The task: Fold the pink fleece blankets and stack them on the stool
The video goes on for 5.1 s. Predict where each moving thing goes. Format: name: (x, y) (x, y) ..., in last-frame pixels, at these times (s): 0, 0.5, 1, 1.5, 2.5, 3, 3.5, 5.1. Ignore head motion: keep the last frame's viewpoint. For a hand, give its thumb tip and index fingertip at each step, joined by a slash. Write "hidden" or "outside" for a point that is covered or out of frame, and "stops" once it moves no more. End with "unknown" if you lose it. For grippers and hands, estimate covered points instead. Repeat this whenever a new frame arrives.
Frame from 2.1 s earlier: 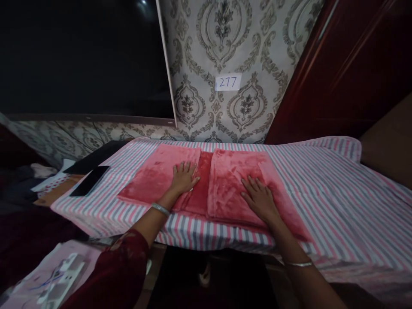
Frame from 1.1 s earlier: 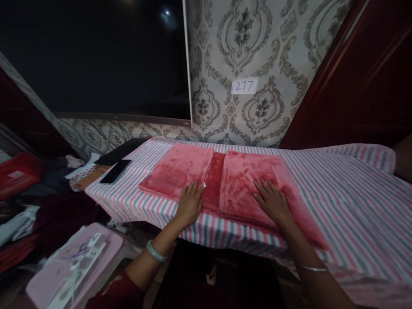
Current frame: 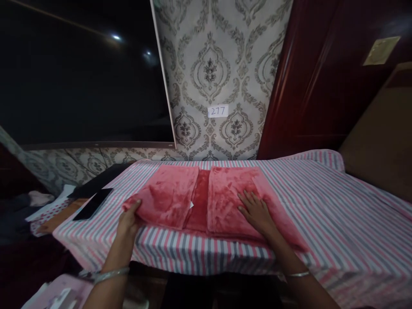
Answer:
pink fleece blanket: (206, 200) (217, 201) (232, 197) (238, 192) (241, 193) (243, 195) (245, 197) (189, 241)
left hand: (143, 201)/(139, 200) (182, 167)/(177, 165) (264, 232)/(273, 220) (264, 212)/(268, 206) (270, 225)/(278, 215) (212, 209)/(209, 202) (237, 226)/(244, 225) unknown

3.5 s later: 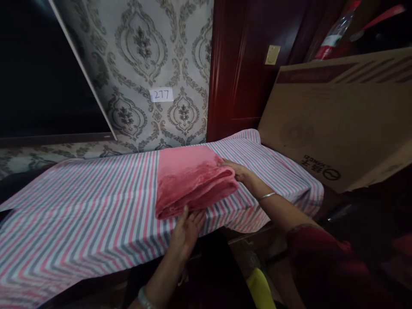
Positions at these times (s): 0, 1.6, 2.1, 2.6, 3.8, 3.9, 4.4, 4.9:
pink fleece blanket: (192, 178) (137, 236) (144, 180) (165, 188) (161, 188) stops

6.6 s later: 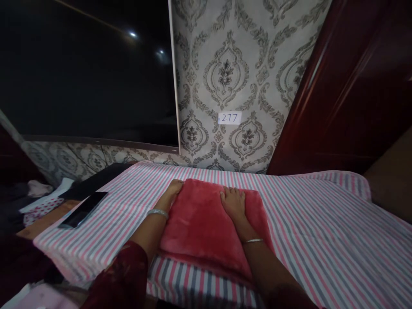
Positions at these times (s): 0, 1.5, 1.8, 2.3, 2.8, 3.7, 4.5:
left hand: (189, 181)/(188, 185) (190, 179)/(187, 181) (191, 181)/(187, 181) (186, 204)/(182, 203) (180, 211)/(174, 213) (167, 197)/(171, 193) (202, 189)/(200, 182)
right hand: (222, 192)/(224, 187) (222, 192)/(223, 187) (223, 192)/(224, 187) (223, 192)/(224, 188) (224, 192)/(225, 189) (227, 191)/(229, 185) (242, 196)/(244, 191)

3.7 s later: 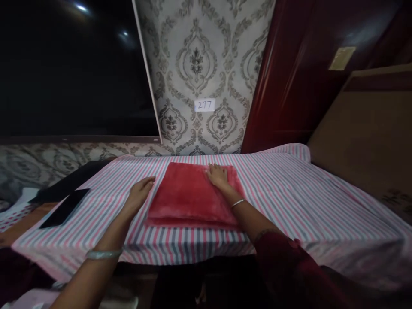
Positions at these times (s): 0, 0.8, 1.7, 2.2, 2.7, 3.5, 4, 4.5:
left hand: (154, 181)/(157, 179) (186, 173)/(183, 168) (173, 181)/(168, 184) (171, 180)/(166, 171) (193, 191)/(190, 176) (202, 203)/(199, 190) (187, 203)/(182, 190) (183, 192)/(181, 185)
right hand: (207, 170)/(209, 166) (220, 173)/(222, 169) (235, 185)/(238, 183) (235, 175)/(235, 166) (214, 186)/(214, 175) (208, 197)/(207, 186) (208, 198)/(207, 186) (209, 188)/(208, 179)

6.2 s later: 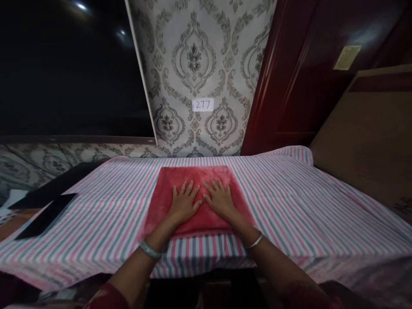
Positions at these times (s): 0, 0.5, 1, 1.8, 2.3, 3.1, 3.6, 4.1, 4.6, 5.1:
right hand: (204, 193)/(204, 182) (205, 196)/(204, 185) (211, 212)/(210, 197) (243, 229)/(236, 208) (236, 229)/(234, 207) (210, 234)/(205, 216) (213, 210)/(209, 196) (200, 198)/(202, 184) (207, 171)/(209, 165) (208, 173)/(212, 170)

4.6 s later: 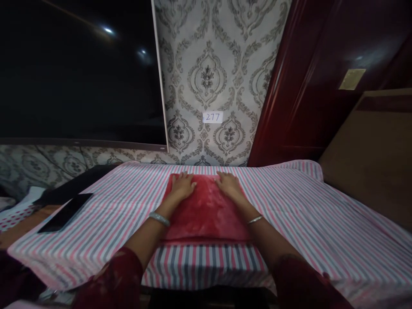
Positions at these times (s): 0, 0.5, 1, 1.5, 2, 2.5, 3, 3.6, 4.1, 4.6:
pink fleece blanket: (205, 208) (205, 208) (205, 208) (205, 208) (205, 208) (207, 206) (212, 185) (206, 225) stops
left hand: (194, 183)/(192, 175) (195, 182)/(192, 178) (194, 181)/(192, 178) (185, 209)/(187, 197) (175, 238)/(177, 216) (162, 236)/(173, 218) (152, 165)/(153, 152) (175, 175)/(173, 171) (202, 199)/(198, 188) (203, 199)/(199, 187)
right hand: (216, 179)/(217, 174) (216, 182)/(219, 179) (216, 181)/(219, 179) (224, 202)/(224, 192) (242, 230)/(238, 212) (257, 240)/(243, 217) (277, 170)/(274, 157) (241, 176)/(237, 175) (208, 194)/(210, 186) (209, 193)/(210, 185)

